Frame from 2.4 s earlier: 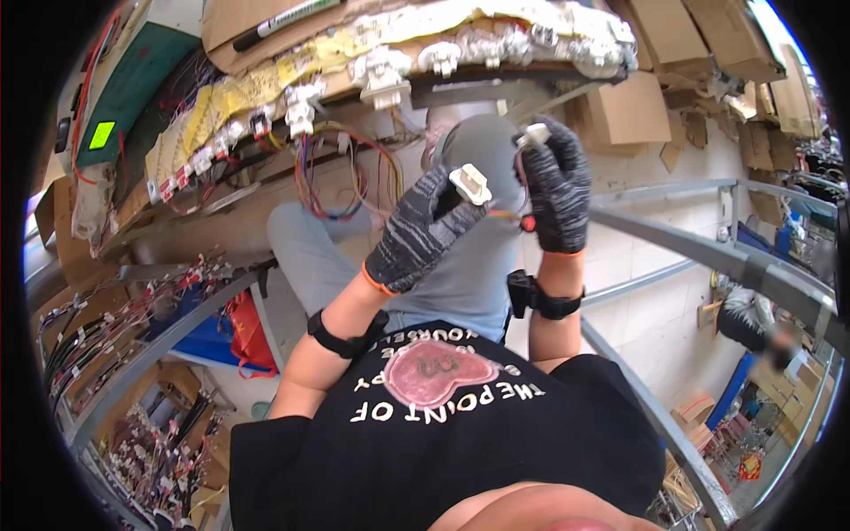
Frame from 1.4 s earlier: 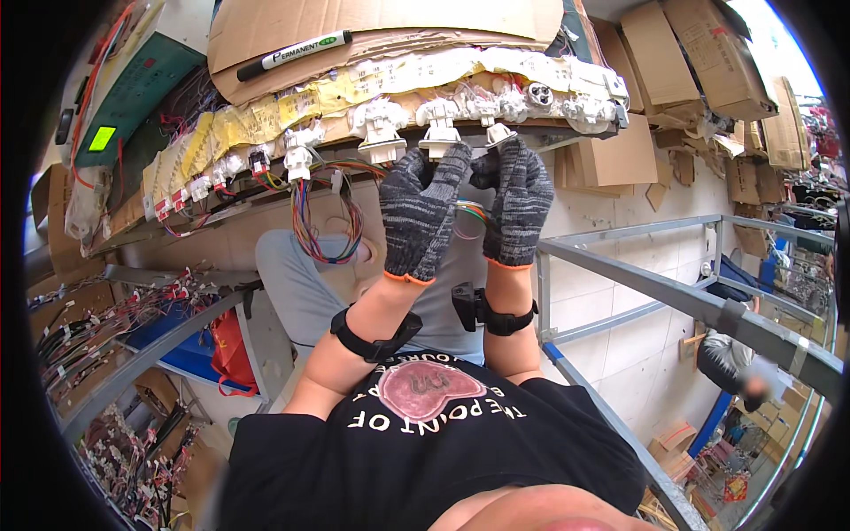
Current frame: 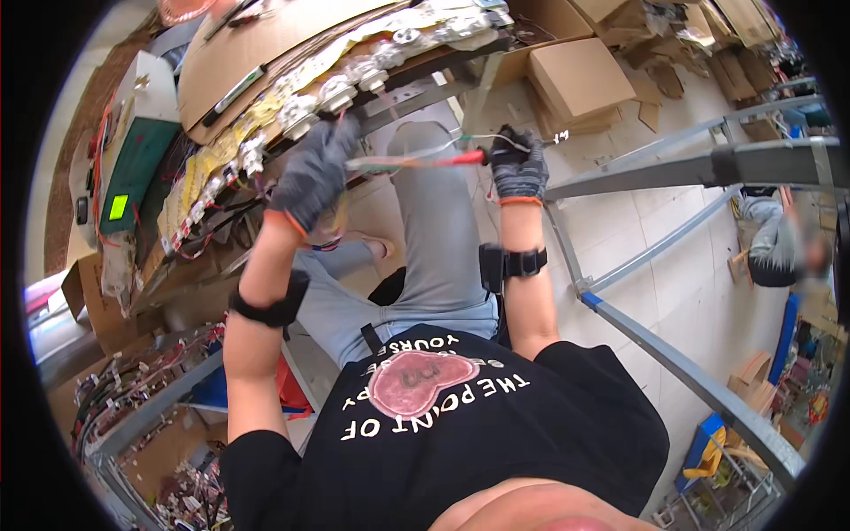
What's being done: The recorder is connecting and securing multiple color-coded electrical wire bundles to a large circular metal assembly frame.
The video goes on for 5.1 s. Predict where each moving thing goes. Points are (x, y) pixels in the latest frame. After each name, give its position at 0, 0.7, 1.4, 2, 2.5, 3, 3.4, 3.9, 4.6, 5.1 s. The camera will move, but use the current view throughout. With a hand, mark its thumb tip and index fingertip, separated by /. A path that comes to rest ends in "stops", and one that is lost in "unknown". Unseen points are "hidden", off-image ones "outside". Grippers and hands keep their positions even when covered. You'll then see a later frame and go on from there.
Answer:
multicolored wire harness with white connectors: (405, 161) (438, 241) (465, 206) (459, 182) (464, 186) (445, 176) (466, 185) (471, 180) (462, 175) (456, 180)
left hand: (363, 151)/(349, 127) (476, 197)/(482, 181) (497, 198)/(510, 196) (474, 197)/(495, 185) (449, 213)/(469, 190) (432, 182)/(435, 163) (460, 201)/(471, 179) (478, 185)/(493, 163) (460, 172)/(471, 149) (440, 172)/(447, 151)
right hand: (528, 137)/(527, 132) (523, 178)/(511, 176) (537, 131)/(514, 125) (541, 102)/(519, 88) (523, 107)/(494, 97) (525, 58)/(505, 54) (552, 49)/(527, 41) (535, 61)/(511, 47) (527, 46)/(519, 55) (528, 47)/(519, 49)

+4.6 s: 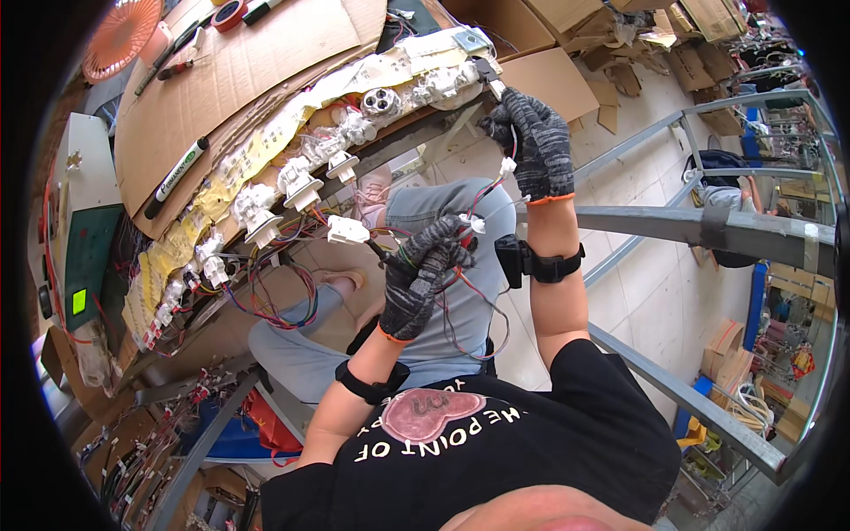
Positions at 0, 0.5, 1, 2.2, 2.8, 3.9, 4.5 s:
multicolored wire harness with white connectors: (445, 259) (438, 261) (427, 275) (437, 252) (456, 250) stops
left hand: (442, 254)/(452, 226) (418, 251)/(422, 224) (392, 260)/(393, 235) (417, 249)/(418, 223) (440, 223)/(441, 192) (426, 223)/(424, 198) (426, 238)/(415, 213)
right hand: (509, 96)/(500, 105) (511, 97)/(498, 96) (481, 148)/(472, 137) (468, 99)/(456, 114) (454, 125)/(441, 120) (454, 114)/(448, 113) (448, 108)/(450, 112)

